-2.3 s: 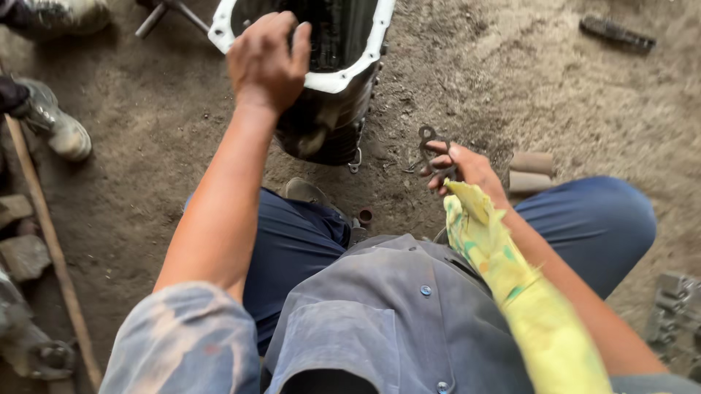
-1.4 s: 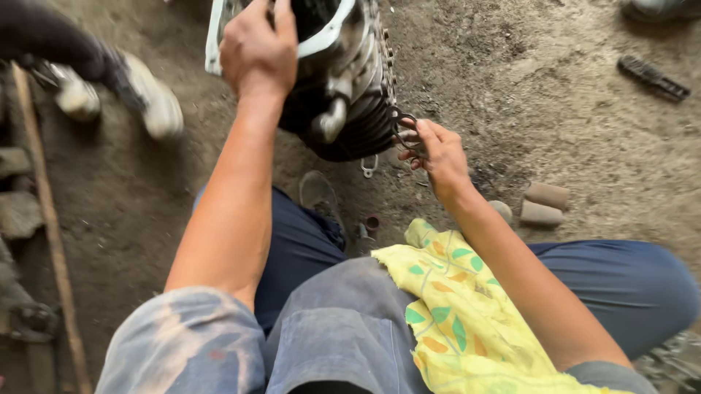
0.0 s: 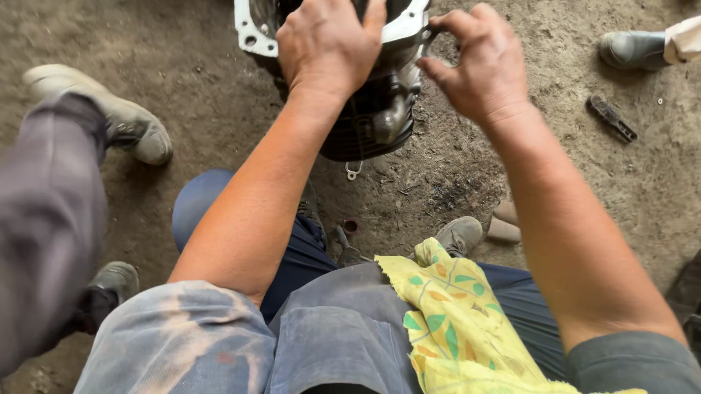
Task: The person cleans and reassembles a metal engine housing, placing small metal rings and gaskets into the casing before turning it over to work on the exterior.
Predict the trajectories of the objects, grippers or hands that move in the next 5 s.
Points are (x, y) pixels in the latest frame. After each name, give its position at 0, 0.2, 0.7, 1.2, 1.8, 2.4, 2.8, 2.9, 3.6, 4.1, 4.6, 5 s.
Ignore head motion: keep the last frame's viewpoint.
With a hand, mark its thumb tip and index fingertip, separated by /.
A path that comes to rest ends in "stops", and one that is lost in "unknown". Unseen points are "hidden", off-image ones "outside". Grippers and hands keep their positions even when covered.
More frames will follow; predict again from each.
metal engine housing: (345, 60) (338, 65) (342, 59) (342, 48) (344, 50) (345, 45) (345, 51) (345, 49) (336, 50) (329, 53) (325, 52) (323, 50)
small metal flange gasket: (432, 35) (425, 34) (431, 35) (436, 67) (435, 74) (434, 73) (438, 49) (429, 65) (410, 65) (425, 63) (396, 63) (392, 55)
left hand: outside/(344, 13) outside/(340, 23) outside/(339, 16) outside/(336, 2) outside/(339, 13) outside/(337, 6) outside outside outside outside/(331, 0) outside/(334, 4) outside
right hand: (418, 62)/(438, 26) (424, 54)/(432, 21) (419, 57)/(437, 30) (415, 83)/(423, 51) (409, 79)/(419, 56) (410, 83)/(422, 54) (418, 61)/(433, 45) (406, 67)/(422, 44) (402, 84)/(417, 55) (407, 54)/(405, 43) (393, 80)/(402, 55) (384, 70)/(399, 62)

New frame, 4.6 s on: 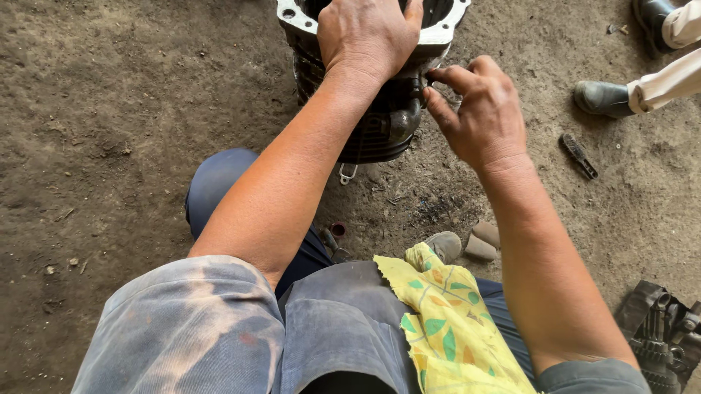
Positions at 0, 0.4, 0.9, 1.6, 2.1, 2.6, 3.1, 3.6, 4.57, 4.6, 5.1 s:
small metal flange gasket: (432, 81) (425, 73) (434, 75) (429, 89) (428, 109) (446, 84) (437, 86) (456, 76) (434, 84) (437, 85) (455, 71)
left hand: outside/(381, 15) outside/(377, 9) outside/(373, 7) outside outside outside outside outside/(373, 10) outside outside outside/(367, 5)
right hand: (427, 96)/(437, 75) (416, 85)/(429, 81) (436, 63)/(438, 76) (440, 73)/(434, 86) (437, 76)/(432, 83) (461, 58)/(460, 69) (443, 61)/(446, 78) (458, 49)/(462, 62) (443, 60)/(452, 76) (434, 66)/(446, 82) (458, 38)/(461, 59)

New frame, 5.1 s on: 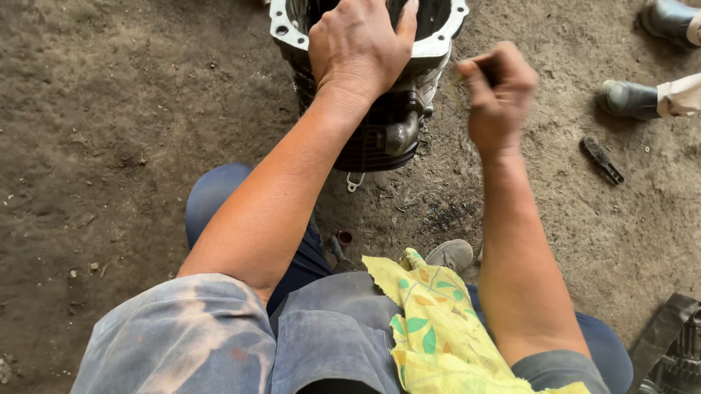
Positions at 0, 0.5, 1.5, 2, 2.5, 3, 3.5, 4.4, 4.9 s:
metal engine housing: (361, 66) (369, 58) (368, 32) (370, 54) stops
small metal flange gasket: (462, 82) (436, 99) (410, 225) (483, 144) (440, 113) (445, 97) (441, 96) (440, 103) (432, 106)
left hand: (407, 1)/(373, 19) outside/(378, 11) (410, 3)/(375, 9) (417, 30)/(380, 36) (415, 34)/(382, 45) (415, 31)/(382, 49) (410, 37)/(377, 48) (415, 32)/(381, 43) (414, 38)/(381, 46)
right hand: (465, 50)/(468, 70) (433, 79)/(447, 95) (427, 202)/(410, 210) (500, 129)/(479, 119) (430, 119)/(442, 101) (439, 99)/(448, 80) (429, 106)/(440, 84) (430, 112)/(438, 90) (424, 116)/(432, 104)

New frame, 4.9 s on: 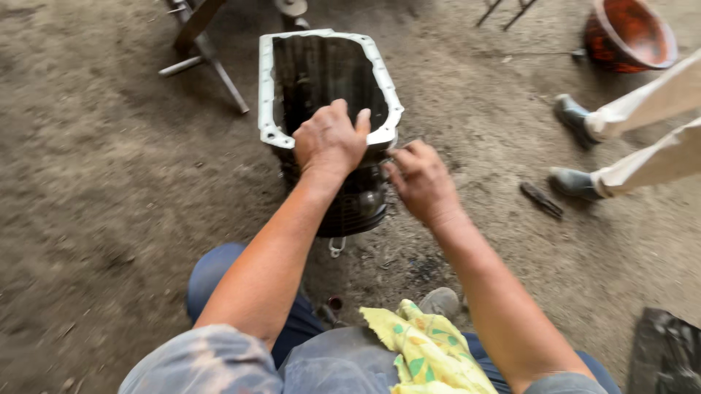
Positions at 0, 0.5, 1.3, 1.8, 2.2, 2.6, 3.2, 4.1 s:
metal engine housing: (331, 131) (331, 127) (336, 132) (323, 135) (319, 146) (316, 139) (322, 138) (331, 128)
small metal flange gasket: (389, 160) (376, 166) (397, 154) (386, 163) (377, 170) (368, 178) (376, 170) (384, 158)
left hand: (364, 114)/(340, 123) (367, 111)/(342, 114) (370, 110)/(347, 125) (329, 130)/(304, 128) (323, 130)/(298, 131) (340, 126)/(315, 134) (346, 121)/(321, 132) (361, 109)/(336, 121)
right hand: (384, 168)/(389, 158) (372, 171)/(383, 167) (387, 159)/(394, 158) (357, 185)/(369, 173) (349, 180)/(363, 175) (358, 178)/(373, 169) (367, 169)/(378, 163) (375, 160)/(390, 160)

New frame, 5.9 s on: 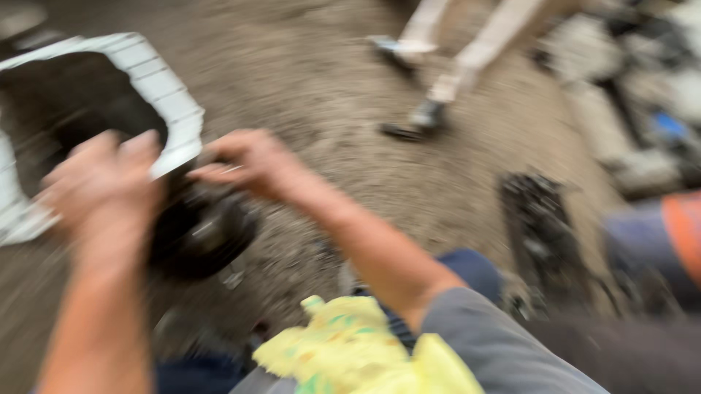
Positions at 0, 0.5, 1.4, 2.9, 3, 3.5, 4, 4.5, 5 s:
metal engine housing: (121, 153) (122, 154) (190, 134) (125, 180) (121, 181) (107, 193) (107, 185) stops
small metal flange gasket: hidden (264, 172) (247, 125) (234, 157) (239, 165) (224, 172) (229, 168) (232, 170) (235, 171)
left hand: (147, 131)/(130, 156) (135, 124)/(114, 146) (159, 136)/(139, 146) (110, 162)/(110, 178) (108, 161)/(108, 177) (105, 155)/(104, 176) (102, 154)/(102, 171) stops
right hand: (211, 172)/(217, 164) (258, 184)/(259, 159) (249, 126)/(239, 118) (222, 151)/(229, 152) (230, 164)/(235, 168) (213, 164)/(226, 163) (216, 167)/(227, 163) (214, 173)/(216, 168) (219, 165)/(219, 168)

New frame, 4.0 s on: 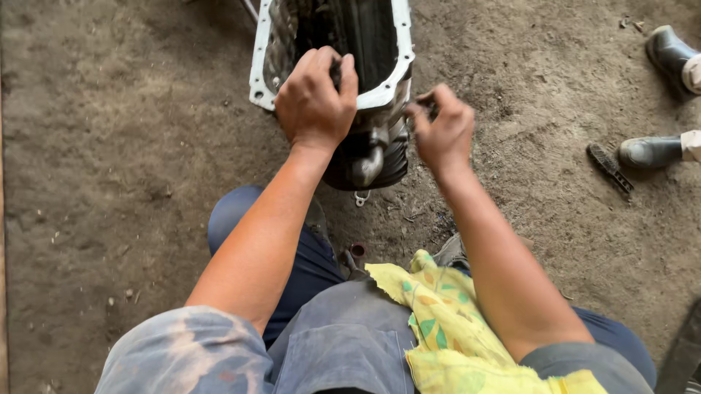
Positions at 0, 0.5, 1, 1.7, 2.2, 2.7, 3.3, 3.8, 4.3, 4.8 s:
metal engine housing: (336, 85) (334, 82) (336, 82) (335, 70) (354, 68) (347, 66) (377, 68) (387, 69) (393, 72) (400, 71)
small metal flange gasket: (422, 109) (423, 112) (424, 114) (412, 140) (417, 107) (410, 126) (427, 79) (423, 98) (433, 88) (429, 52)
right hand: (412, 103)/(422, 104) (406, 108)/(410, 105) (414, 102)/(412, 105) (404, 129)/(401, 128) (411, 111)/(410, 110) (408, 117)/(405, 112) (419, 82)/(427, 78) (411, 103)/(428, 97) (438, 93)/(433, 91) (419, 71)/(425, 54)

